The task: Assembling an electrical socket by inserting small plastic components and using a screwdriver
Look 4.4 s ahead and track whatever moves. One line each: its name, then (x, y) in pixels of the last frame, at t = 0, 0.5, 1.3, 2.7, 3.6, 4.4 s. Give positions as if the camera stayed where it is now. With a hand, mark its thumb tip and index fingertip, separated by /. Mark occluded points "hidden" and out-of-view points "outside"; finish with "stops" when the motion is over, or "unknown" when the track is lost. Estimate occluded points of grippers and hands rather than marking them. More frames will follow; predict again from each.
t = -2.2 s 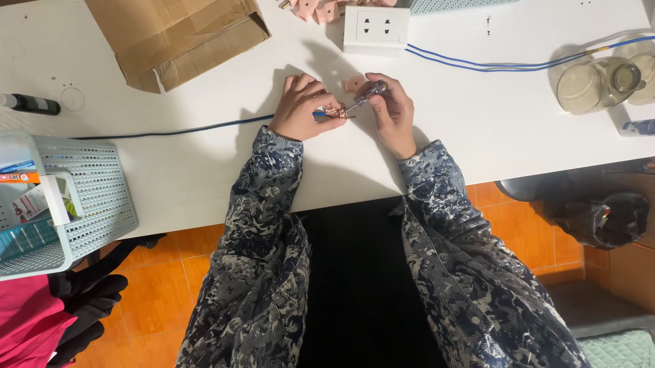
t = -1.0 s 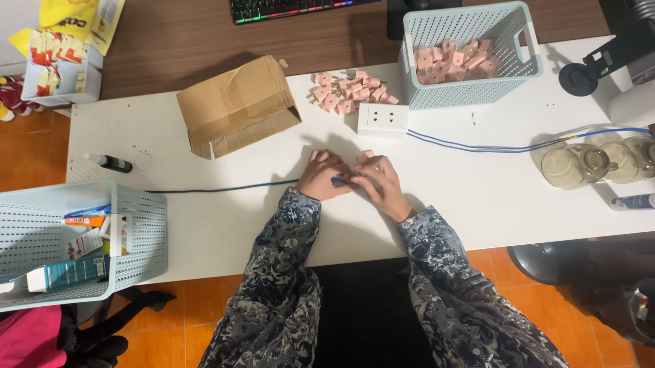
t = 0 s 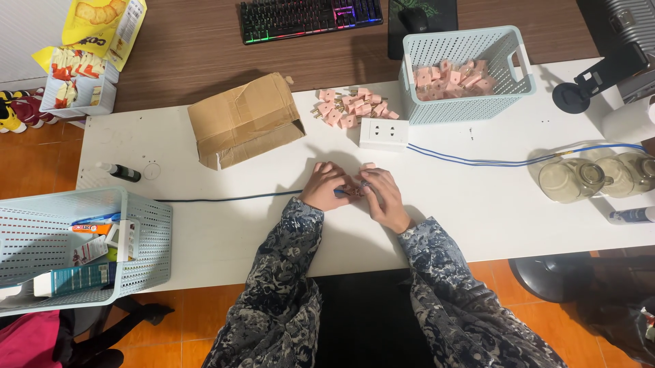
clear-handled screwdriver: (362, 182) (368, 179) (395, 169) (379, 183) stops
pink plug cover: (368, 166) (368, 166) (362, 171) (353, 188) stops
right hand: (364, 186)/(360, 173) (370, 180)/(373, 166) (367, 178)/(366, 165) (355, 199)/(358, 183) stops

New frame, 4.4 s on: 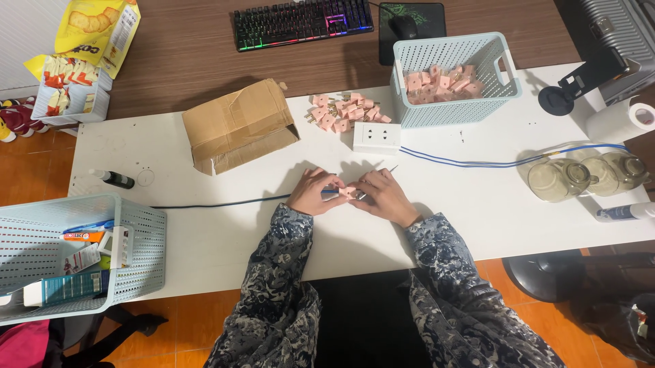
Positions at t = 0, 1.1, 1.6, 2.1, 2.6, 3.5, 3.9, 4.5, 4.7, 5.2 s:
clear-handled screwdriver: (374, 187) (358, 171) (359, 172) (359, 171) (361, 173) (360, 177) (364, 174) (360, 166) (361, 166) (364, 169)
pink two-prong plug body: (347, 192) (323, 161) (326, 163) (328, 164) (329, 165) (344, 173) (337, 169) (318, 159) (319, 158) (332, 160)
pink plug cover: (347, 190) (323, 160) (326, 162) (328, 163) (329, 164) (344, 172) (337, 168) (318, 158) (319, 157) (331, 159)
left hand: (348, 200)/(343, 188) (316, 162)/(319, 152) (318, 165)/(322, 154) (322, 164)/(326, 154) (323, 166)/(329, 154) (337, 175)/(343, 159) (338, 176)/(338, 157) (316, 164)/(315, 150) (318, 163)/(315, 151) (331, 166)/(325, 157)
right hand: (348, 202)/(352, 188) (340, 185)/(335, 178) (340, 186)/(336, 180) (338, 183)/(335, 177) (341, 184)/(341, 178) (339, 177)/(343, 165) (347, 168)/(350, 152) (334, 176)/(334, 170) (336, 176)/(336, 170) (342, 171)/(345, 168)

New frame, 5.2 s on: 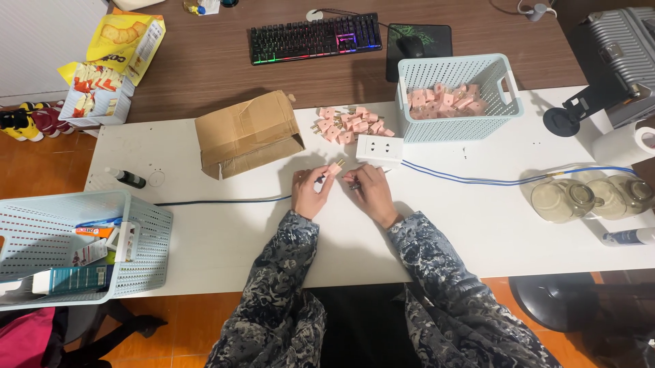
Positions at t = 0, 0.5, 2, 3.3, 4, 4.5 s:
clear-handled screwdriver: (366, 180) (369, 181) (367, 181) (350, 180) stops
pink plug cover: (335, 169) (340, 173) (342, 180) (325, 163) (329, 167) (329, 168)
left hand: (333, 176)/(329, 167) (342, 181)/(338, 173) (336, 182)/(339, 178) (319, 166)/(322, 163) (323, 170)/(325, 166) (329, 175)/(324, 169)

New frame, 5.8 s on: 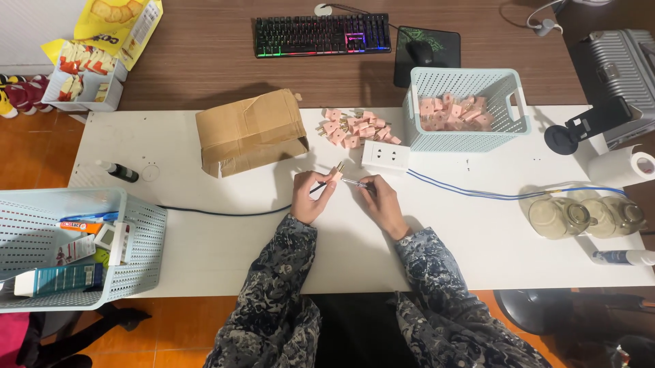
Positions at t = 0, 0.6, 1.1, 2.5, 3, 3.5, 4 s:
dark blue cable: (241, 215) (249, 215) stops
right hand: (358, 188)/(361, 183) (359, 189)/(361, 182) (358, 189)/(361, 179) (357, 191)/(363, 179) (361, 188)/(360, 184) (359, 191)/(359, 189) (359, 194)/(357, 206)

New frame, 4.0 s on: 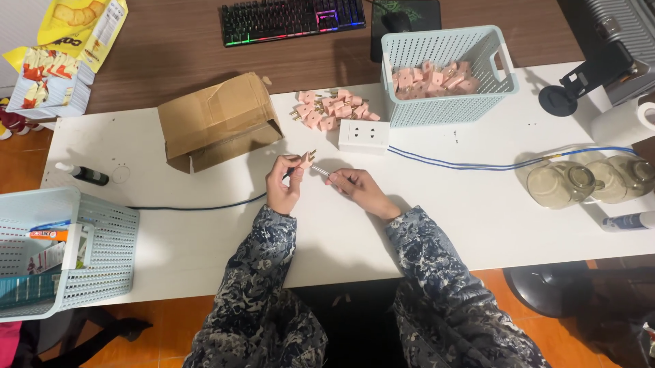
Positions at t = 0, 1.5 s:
clear-handled screwdriver: (329, 175) (339, 159)
pink plug cover: (307, 162) (298, 152)
left hand: (300, 165)/(301, 164) (297, 159)/(296, 152)
right hand: (330, 176)/(330, 189) (346, 148)/(355, 123)

